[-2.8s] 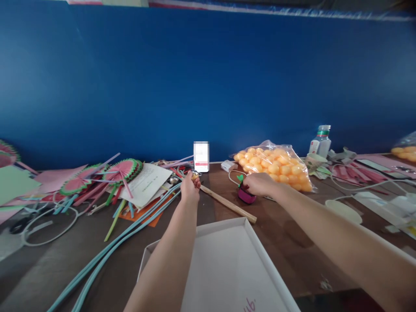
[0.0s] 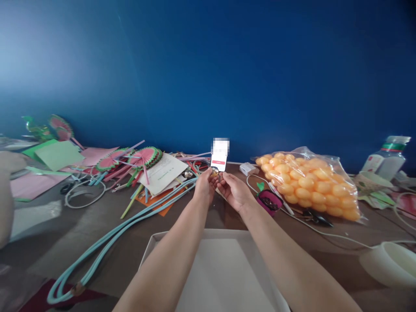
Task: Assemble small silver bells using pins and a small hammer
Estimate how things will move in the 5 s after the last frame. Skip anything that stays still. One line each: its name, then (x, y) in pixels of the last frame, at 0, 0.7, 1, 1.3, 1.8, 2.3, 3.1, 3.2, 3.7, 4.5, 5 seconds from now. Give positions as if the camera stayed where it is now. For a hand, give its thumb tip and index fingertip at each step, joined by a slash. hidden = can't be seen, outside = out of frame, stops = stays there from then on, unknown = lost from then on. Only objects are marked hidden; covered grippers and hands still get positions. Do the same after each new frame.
left hand: (211, 169)/(214, 169) (211, 169)/(214, 171) (211, 169)/(214, 170) (211, 169)/(214, 170) (211, 168)/(214, 169) (212, 168)/(215, 169) (215, 167)/(216, 170) (216, 167)/(216, 170) (217, 167)/(217, 170) stops

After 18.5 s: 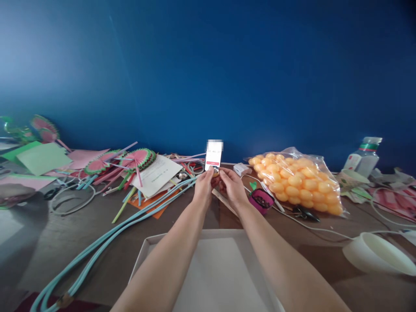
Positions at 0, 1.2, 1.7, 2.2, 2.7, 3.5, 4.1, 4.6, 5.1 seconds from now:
small silver bell: (216, 171) (216, 171) (209, 170) (200, 170) (196, 169) stops
small wooden-handled hammer: (222, 198) (222, 198) (222, 198) (221, 196) (224, 177) (218, 182) (220, 179) (218, 182) (220, 178)
left hand: (214, 165)/(218, 170) (214, 164)/(219, 171) (203, 164)/(210, 170) (193, 165)/(199, 167) (191, 166)/(195, 167) (195, 164)/(197, 166) (194, 165)/(195, 167) (194, 167)/(196, 167) (191, 167)/(196, 167)
right hand: (220, 170)/(218, 170) (220, 170)/(219, 171) (216, 178)/(218, 177) (219, 195)/(220, 191) (223, 174)/(223, 174) (214, 179)/(215, 177) (217, 177)/(218, 175) (214, 178)/(215, 177) (217, 177)/(218, 175)

